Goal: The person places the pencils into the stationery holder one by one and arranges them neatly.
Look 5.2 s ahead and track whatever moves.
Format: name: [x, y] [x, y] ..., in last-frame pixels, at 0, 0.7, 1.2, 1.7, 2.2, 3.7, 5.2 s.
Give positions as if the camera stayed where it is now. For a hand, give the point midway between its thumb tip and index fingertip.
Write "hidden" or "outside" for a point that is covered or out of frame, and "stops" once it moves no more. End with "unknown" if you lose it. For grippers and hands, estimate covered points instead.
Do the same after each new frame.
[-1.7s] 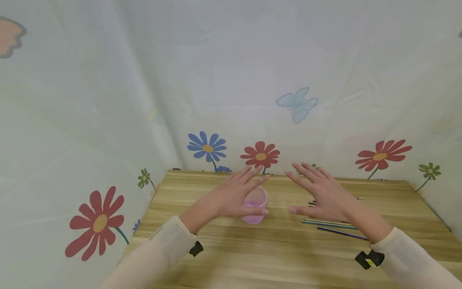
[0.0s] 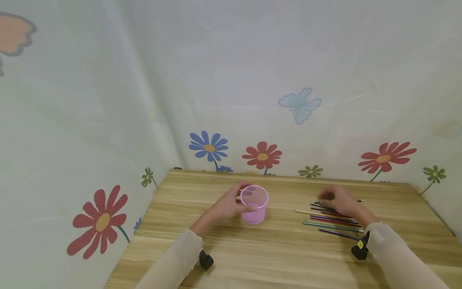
black striped pencil: [340, 201] [340, 202] [341, 205] [340, 204] [340, 196] [278, 170] [256, 189]
right hand: [312, 198] [313, 200] [312, 200] [312, 200] [313, 192] [268, 156] [252, 173]

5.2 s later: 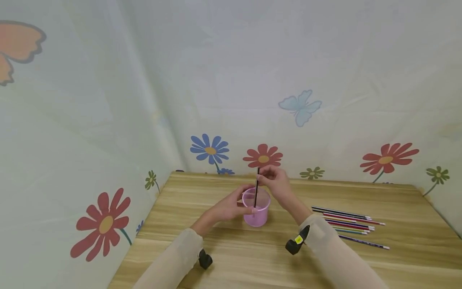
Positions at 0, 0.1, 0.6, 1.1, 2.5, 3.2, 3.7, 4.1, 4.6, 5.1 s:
right hand: [252, 175] [251, 176] [249, 177] [250, 178] [290, 185] [309, 203] stops

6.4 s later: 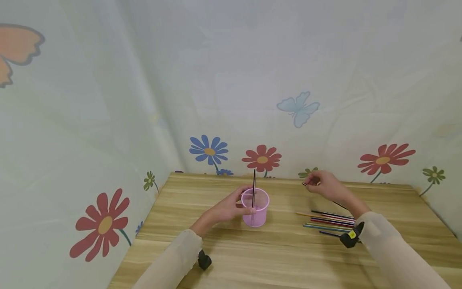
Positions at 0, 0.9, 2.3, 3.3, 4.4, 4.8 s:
dark striped pencil: [328, 198] [280, 177] [261, 193] [255, 193] stops
right hand: [300, 185] [272, 158] [259, 175] [253, 177] [292, 199] [310, 206]

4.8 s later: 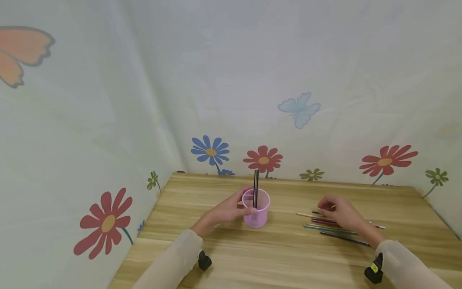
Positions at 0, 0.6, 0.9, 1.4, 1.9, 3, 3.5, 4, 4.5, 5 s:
black pencil with lettering: [341, 218] [337, 219] [338, 219] [340, 218] [338, 219] [339, 220] [339, 218] [326, 199] [302, 186] [287, 175]
right hand: [311, 207] [310, 210] [310, 210] [310, 211] [309, 211] [310, 212] [311, 206] [299, 186] [282, 168] [275, 156]

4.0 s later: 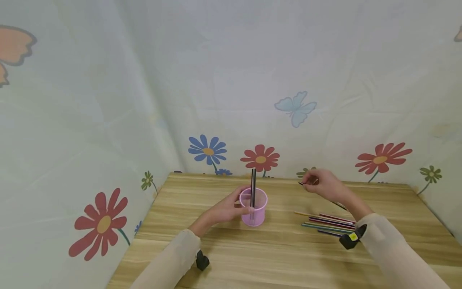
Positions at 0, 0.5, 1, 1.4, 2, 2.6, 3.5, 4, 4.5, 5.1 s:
black pencil with lettering: [323, 196] [300, 182] [284, 171] [270, 172] [263, 186] [260, 193] stops
right hand: [297, 185] [279, 167] [272, 154] [265, 153] [262, 166] [257, 175] [254, 178] [259, 182] [282, 187] [313, 204]

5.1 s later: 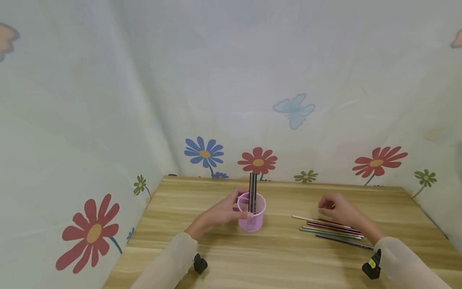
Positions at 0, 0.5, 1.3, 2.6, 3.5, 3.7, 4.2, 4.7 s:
red pencil: [346, 226] [347, 226] [347, 223] [341, 212] [284, 184] [276, 178] [265, 184] [261, 196]
right hand: [311, 207] [315, 217] [314, 218] [312, 204] [277, 164] [272, 158] [263, 162] [259, 172]

